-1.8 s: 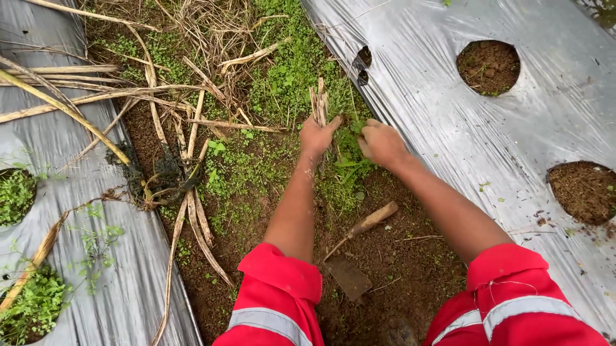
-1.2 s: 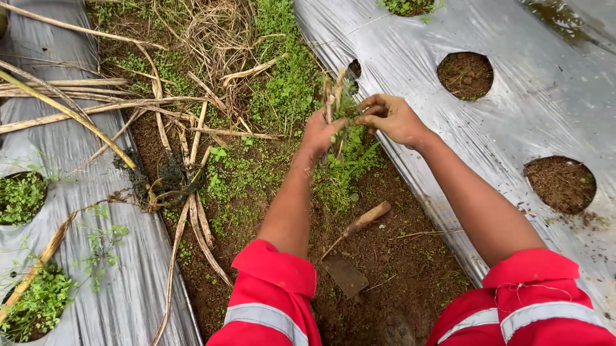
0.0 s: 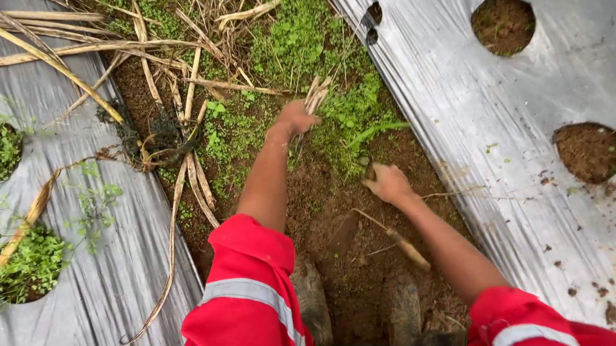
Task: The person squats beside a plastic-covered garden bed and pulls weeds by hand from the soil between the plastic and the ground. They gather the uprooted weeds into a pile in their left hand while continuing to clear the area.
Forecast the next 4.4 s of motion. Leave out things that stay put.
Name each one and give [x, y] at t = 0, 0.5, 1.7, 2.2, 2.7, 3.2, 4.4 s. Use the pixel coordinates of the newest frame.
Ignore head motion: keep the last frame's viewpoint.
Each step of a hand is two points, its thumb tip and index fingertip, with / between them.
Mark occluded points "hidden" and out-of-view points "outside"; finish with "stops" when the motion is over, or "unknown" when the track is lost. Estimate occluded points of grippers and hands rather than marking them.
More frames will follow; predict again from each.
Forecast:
bundle of dry stalks and green weeds: [313, 102] [285, 107] [299, 158] [285, 166] [289, 166] [288, 167] [283, 168]
left hand: [322, 121]/[313, 124] [305, 118]/[287, 111] [315, 168]/[301, 163] [304, 179]/[295, 179] [306, 181]/[298, 182] [306, 179]/[297, 178] [299, 179]/[294, 180]
right hand: [365, 185]/[373, 185] [355, 175]/[358, 167] [352, 174]/[354, 166] [370, 166]/[376, 164] [327, 161]/[338, 158] [318, 164]/[336, 155] [324, 172]/[324, 165]

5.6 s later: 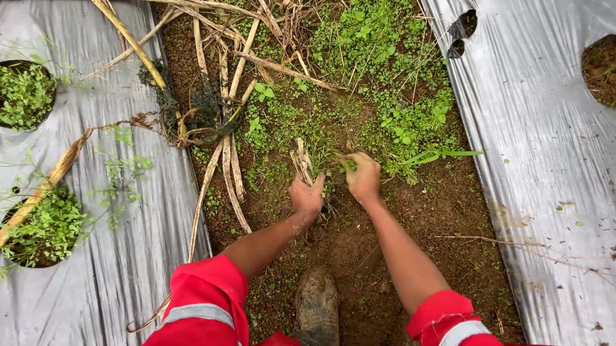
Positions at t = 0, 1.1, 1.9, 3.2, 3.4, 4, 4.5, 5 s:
bundle of dry stalks and green weeds: [305, 168] [306, 168] [307, 168] [346, 174] [354, 182] [304, 149] [352, 192] [328, 181]
left hand: [327, 179]/[317, 187] [326, 181]/[318, 186] [326, 181]/[318, 186] [358, 179]/[333, 172] [368, 200]/[340, 177] [325, 163]/[295, 146] [368, 189]/[346, 193] [342, 197]/[331, 190]
right hand: [342, 165]/[342, 160] [348, 157]/[348, 152] [347, 160]/[343, 154] [369, 199]/[365, 170] [364, 197]/[381, 173] [386, 180]/[409, 167] [366, 205]/[362, 198] [370, 170]/[388, 162]

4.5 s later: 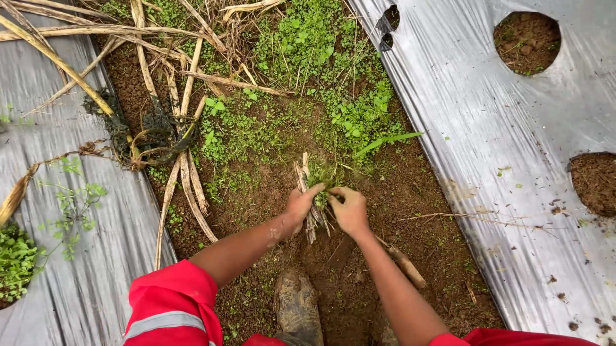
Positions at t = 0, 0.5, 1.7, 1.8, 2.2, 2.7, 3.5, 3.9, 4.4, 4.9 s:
bundle of dry stalks and green weeds: [314, 188] [291, 182] [305, 180] [310, 179] [323, 190] [327, 218] [332, 216] stops
left hand: [327, 183]/[310, 191] [305, 195]/[295, 190] [309, 203]/[298, 182] [310, 203]/[306, 183] [309, 204]/[312, 187] [312, 209]/[329, 207] [312, 204]/[335, 202] stops
right hand: [329, 199]/[324, 193] [329, 165]/[345, 156] [367, 172]/[370, 167] [357, 177]/[356, 172] [345, 192]/[343, 186] [355, 173]/[357, 168] [353, 192]/[350, 188] [352, 151]/[358, 140] [350, 160]/[358, 137] [350, 168]/[350, 163]

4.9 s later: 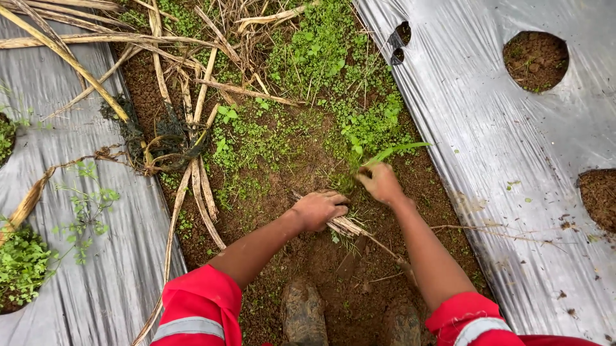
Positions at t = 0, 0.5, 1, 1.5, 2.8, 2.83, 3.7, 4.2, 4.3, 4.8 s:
right hand: [358, 180]/[358, 175] [355, 168]/[357, 162] [352, 156]/[360, 147] [351, 160]/[360, 150] [348, 157]/[347, 153] [347, 158]/[348, 152] [348, 165]/[347, 162] [341, 142]/[342, 140] [345, 139]/[347, 135] [339, 142]/[336, 139]

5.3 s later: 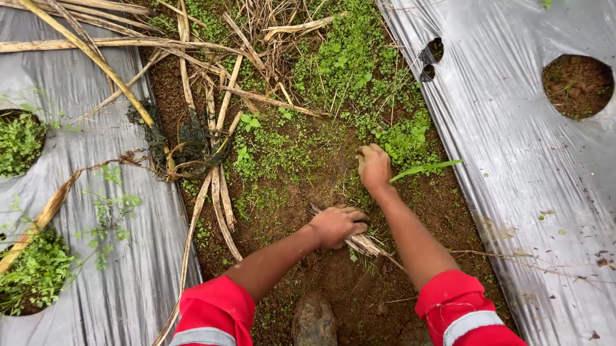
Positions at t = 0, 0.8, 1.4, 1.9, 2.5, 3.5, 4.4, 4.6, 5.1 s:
bundle of dry stalks and green weeds: [358, 241] [359, 240] [353, 240] [355, 243] [360, 239] [359, 222] [349, 199] [364, 189] [379, 164]
left hand: [339, 237]/[364, 229] [338, 234]/[363, 229] [333, 229]/[354, 226] [334, 234]/[353, 227] [340, 227]/[373, 227] [341, 214]/[353, 211] [329, 175]/[355, 184] [343, 166]/[375, 176] [368, 143]/[383, 152]
right hand: [358, 158]/[360, 154] [369, 179]/[365, 177] [381, 168]/[384, 158] [375, 163]/[378, 154] [373, 218]/[366, 211] [375, 175]/[383, 166] [359, 169]/[362, 162] [361, 162]/[362, 155] [412, 193]/[409, 186]

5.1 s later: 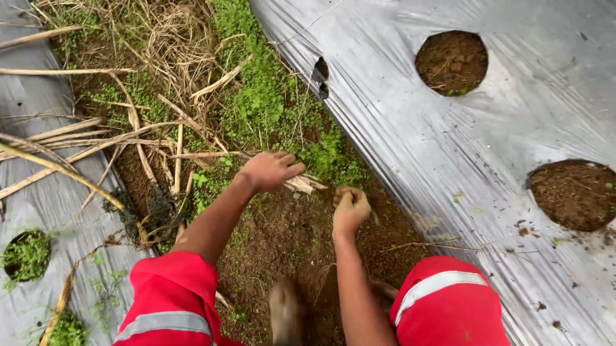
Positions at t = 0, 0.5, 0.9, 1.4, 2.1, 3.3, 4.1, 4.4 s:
bundle of dry stalks and green weeds: [298, 181] [313, 231] [317, 224] [306, 225] [317, 220] stops
left hand: [281, 166]/[300, 168] [301, 214]/[314, 219] [301, 211]/[320, 211] [286, 209]/[320, 206] [302, 225]/[324, 206] [300, 221]/[326, 206] [306, 225]/[328, 205] [303, 225]/[326, 205]
right hand: [348, 194]/[343, 189] [355, 188]/[367, 180] [358, 204]/[358, 200] [352, 192]/[352, 190] [351, 176]/[353, 174] [344, 186]/[350, 167] [333, 190]/[343, 173] [342, 187]/[345, 183]

